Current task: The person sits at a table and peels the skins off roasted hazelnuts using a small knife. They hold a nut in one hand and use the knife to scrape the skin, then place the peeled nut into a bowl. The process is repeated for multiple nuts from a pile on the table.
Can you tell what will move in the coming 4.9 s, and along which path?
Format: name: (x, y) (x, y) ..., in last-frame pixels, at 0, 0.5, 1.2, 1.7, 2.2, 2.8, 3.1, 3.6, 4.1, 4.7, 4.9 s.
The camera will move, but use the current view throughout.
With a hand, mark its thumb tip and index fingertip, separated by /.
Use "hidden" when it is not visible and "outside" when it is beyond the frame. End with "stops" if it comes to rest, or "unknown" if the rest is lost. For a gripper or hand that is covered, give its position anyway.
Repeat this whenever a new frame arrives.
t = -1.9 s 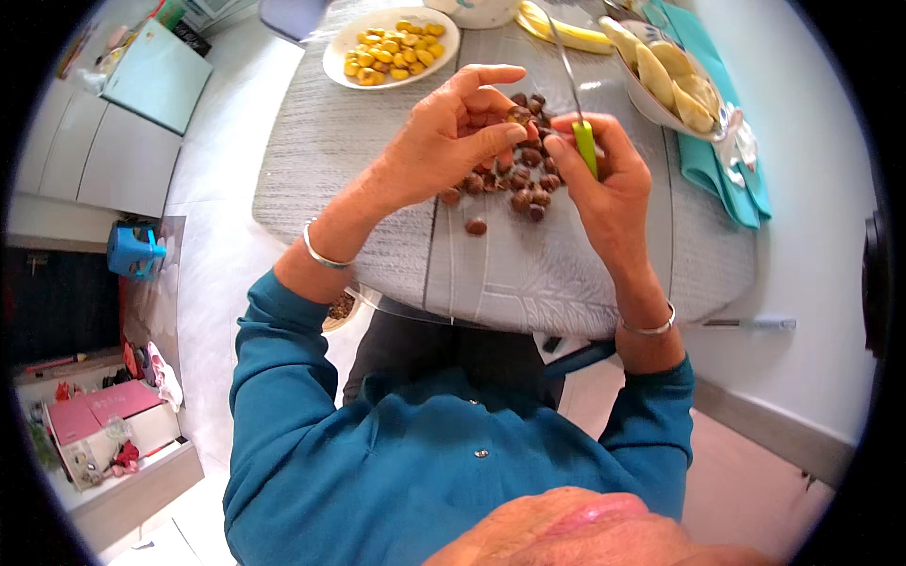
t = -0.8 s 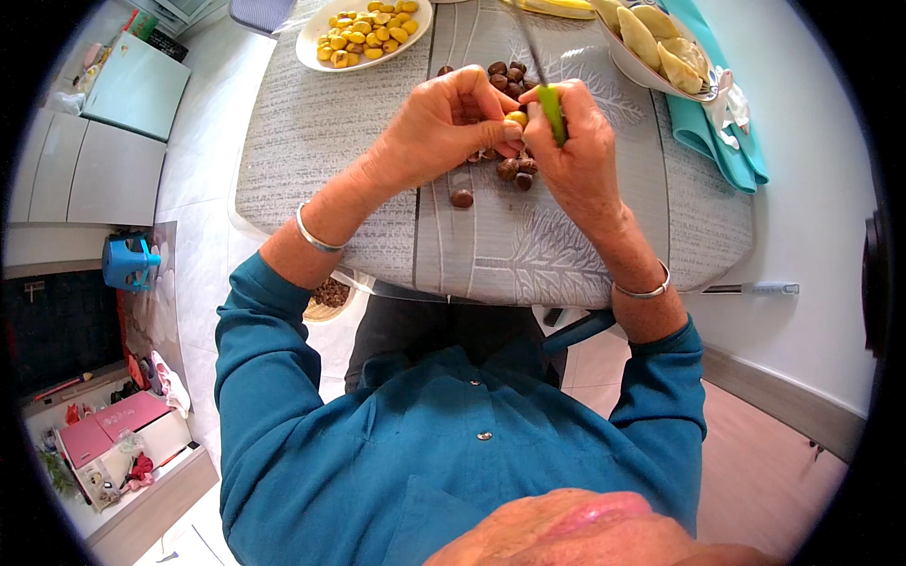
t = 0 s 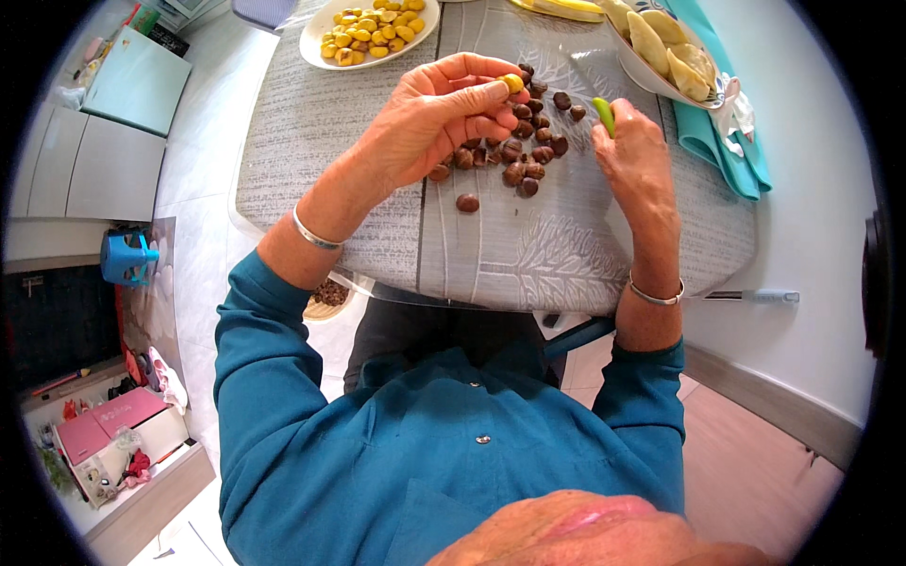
chestnut: (511, 83) (521, 100) (538, 106) (528, 108) (529, 108) (550, 99) (558, 96) (534, 105) (533, 106) (553, 100) (538, 110)
brown piece of chestnut shell: hidden hidden hidden hidden hidden (513, 109) (531, 172) (528, 221) stops
left hand: (492, 86)/(515, 74) (516, 122)/(517, 90) (523, 117)/(523, 97) (516, 120)/(516, 105) (524, 115)/(521, 110) (510, 106)/(518, 108) (522, 165)/(529, 163) (524, 118)/(520, 129) (520, 114)/(520, 123) (525, 135)/(522, 133) (519, 121)/(521, 120)
right hand: (598, 120)/(611, 113) (573, 98)/(578, 87) (546, 122)/(541, 95) (538, 118)/(532, 98) (543, 110)/(533, 99) (577, 93)/(549, 86) (582, 91)/(558, 81) (547, 109)/(539, 93) (561, 108)/(537, 92) (580, 90)/(559, 97) (564, 97)/(544, 103)

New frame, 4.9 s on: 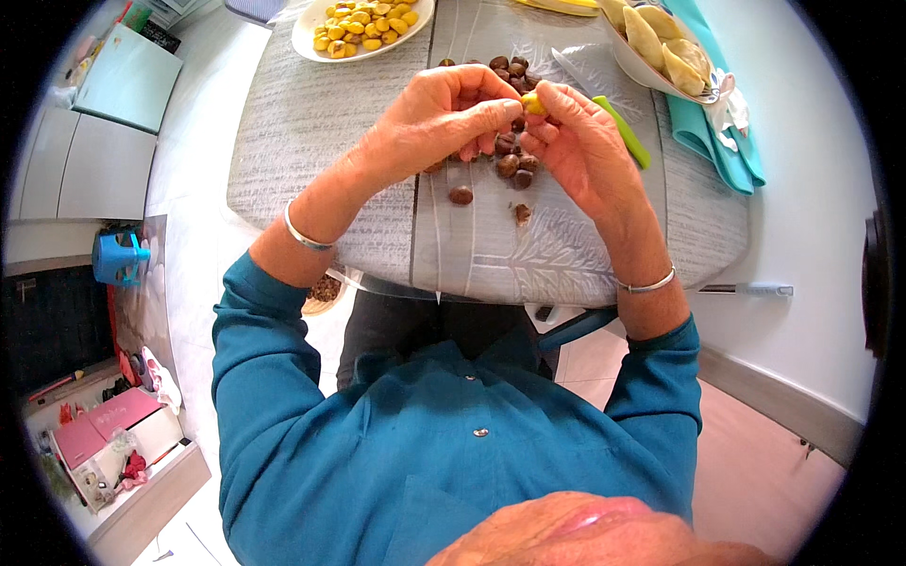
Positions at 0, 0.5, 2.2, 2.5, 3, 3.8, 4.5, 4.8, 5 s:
small knife with green handle: (599, 99) (599, 99) (593, 93) (595, 95) (596, 96) (610, 79) (562, 77) (552, 93) (554, 85)
chestnut: hidden hidden hidden hidden hidden (520, 84) (469, 33) (451, 29) (445, 26)
left hand: (513, 112)/(515, 112) (511, 111)/(507, 112) (478, 93)/(479, 86) (481, 109)/(485, 102) (509, 150)/(514, 141) (514, 116)/(520, 105) (443, 37)/(467, 15) (443, 36)/(457, 2) (436, 33)/outside
right hand: (559, 89)/(538, 95) (537, 101)/(523, 99) (613, 111)/(624, 99) (618, 115)/(623, 99) (605, 117)/(619, 103) (611, 91)/(625, 86) (563, 99)/(546, 113) (544, 109)/(535, 88) (558, 106)/(545, 67)

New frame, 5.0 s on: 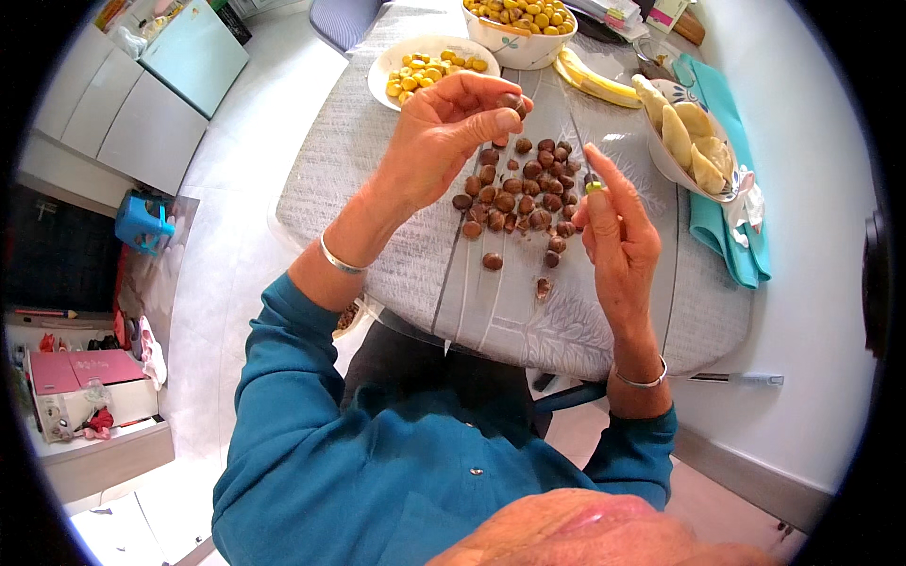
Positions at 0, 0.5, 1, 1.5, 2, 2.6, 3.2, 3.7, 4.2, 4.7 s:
small knife with green handle: (592, 178) (561, 166) (557, 164) (555, 165) (554, 165) (551, 164) (551, 167) (550, 181) (551, 170) (560, 165)
right hand: (591, 196)/(587, 160) (567, 204)/(570, 162) (566, 207)/(568, 163) (566, 208)/(566, 164) (564, 210)/(568, 164) (562, 212)/(563, 166) (558, 211)/(561, 165) (547, 220)/(556, 170) (550, 212)/(558, 165) (568, 209)/(566, 162)

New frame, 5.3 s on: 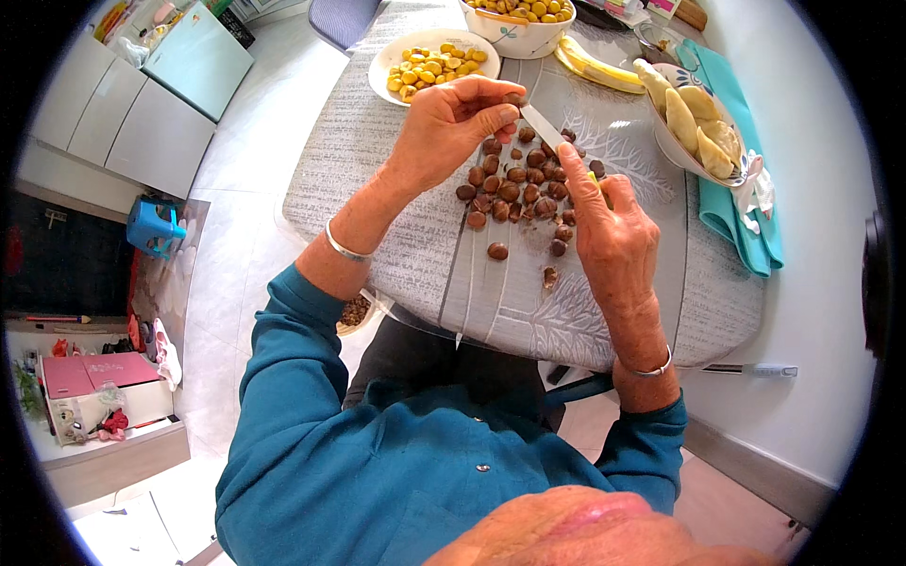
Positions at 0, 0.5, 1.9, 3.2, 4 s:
small knife with green handle: (566, 151) (561, 155) (620, 173) (599, 167) (603, 170)
chestnut: (514, 100) (512, 108) (567, 178) (572, 177) (564, 185)
left hand: (513, 113)/(522, 93) (513, 117)/(524, 101) (559, 190)/(570, 169) (560, 181)/(562, 170) (558, 198)/(562, 175)
right hand: (585, 196)/(569, 150) (583, 205)/(560, 152) (593, 186)/(576, 176) (584, 180)/(568, 181) (584, 187)/(571, 192)

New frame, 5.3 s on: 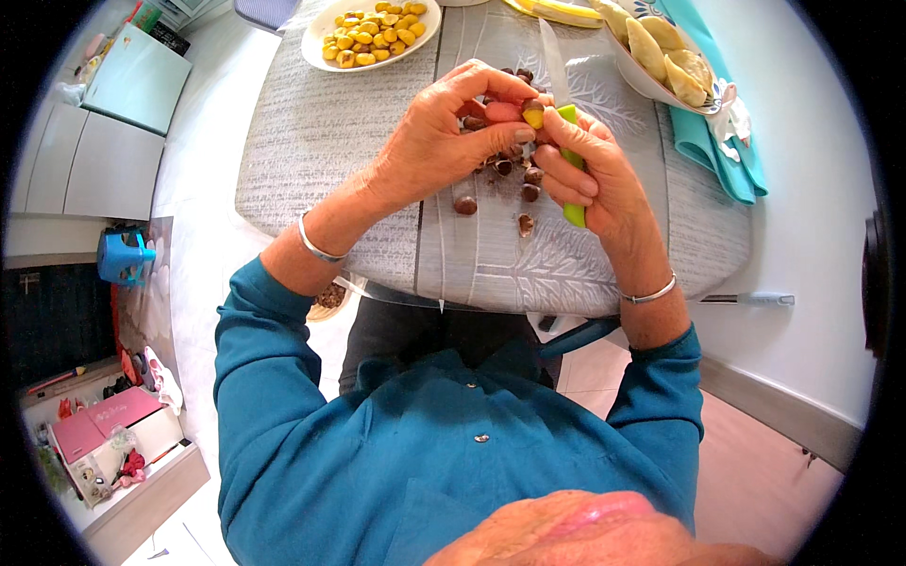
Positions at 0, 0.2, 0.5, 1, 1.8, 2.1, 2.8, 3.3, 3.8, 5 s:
small knife with green handle: (565, 108) (567, 109) (566, 109) (573, 109) (561, 92) (515, 84) (511, 91) (518, 116) (523, 95) (568, 101)
chestnut: (534, 113) (536, 111) (537, 109) (531, 116) (452, 38) (451, 38) (460, 48) (464, 51) (469, 51) (530, 108)
left hand: (526, 133)/(533, 99) (529, 134)/(536, 99) (525, 132)/(533, 96) (512, 127)/(525, 102) (434, 36)/(458, 20) (426, 32)/(452, 15) (444, 46)/(465, 31) (454, 53)/(467, 37) (458, 57)/(471, 40) (522, 123)/(531, 94)
right hand: (559, 115)/(533, 116) (562, 111)/(534, 118) (566, 111)/(533, 116) (553, 116)/(541, 114) (556, 113)/(550, 75) (529, 129)/(521, 81) (526, 134)/(515, 86) (525, 140)/(510, 97) (532, 131)/(520, 88) (558, 109)/(538, 102)

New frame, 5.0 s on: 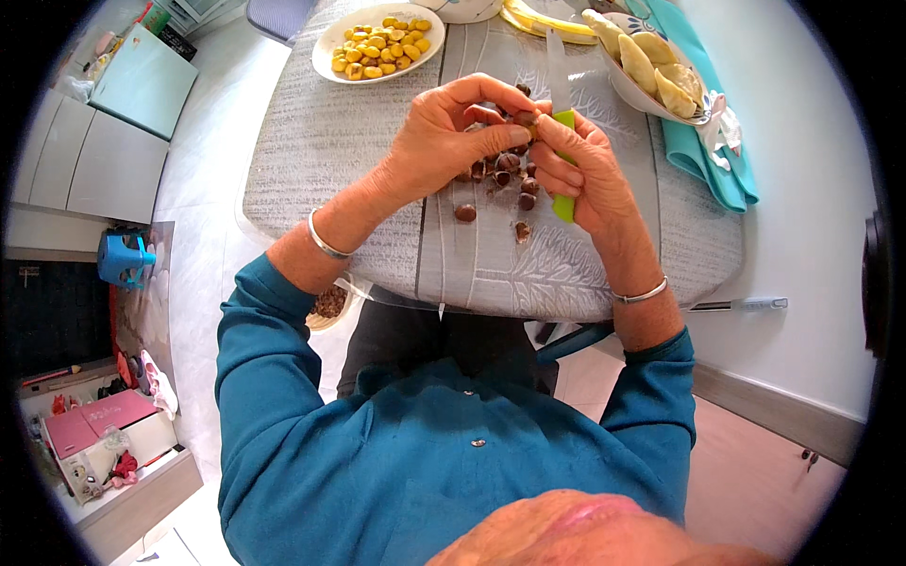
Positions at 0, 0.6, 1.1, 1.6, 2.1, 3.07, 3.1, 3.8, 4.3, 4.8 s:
small knife with green handle: (562, 113) (559, 116) (572, 115) (581, 125) (578, 129) (485, 11) (483, 4) (591, 80) (579, 72) (574, 70)
chestnut: (527, 120) (528, 136) (542, 115) (558, 105) (550, 112) (455, 33) (457, 27) hidden hidden hidden
handful of chestnut shell scraps: hidden hidden (515, 110) (509, 128) (455, 101) (368, 68) (369, 65) hidden hidden hidden
left hand: (519, 135)/(527, 108) (513, 150)/(529, 121) (497, 113)/(510, 98) (500, 131)/(512, 132) (505, 177)/(509, 160) (363, 54)/(371, 41) (361, 51)/(368, 39) (464, 65)/(471, 77) (529, 221)/(506, 202) (469, 145)/(467, 137)
right hand: (552, 121)/(534, 115) (553, 131)/(534, 122) (567, 111)/(537, 112) (580, 100)/(547, 109) (570, 109)/(540, 117) (454, 25)/(460, 37) (451, 18)/(458, 30) (579, 70)/(580, 71) (568, 58)/(570, 52) (564, 60)/(568, 55)

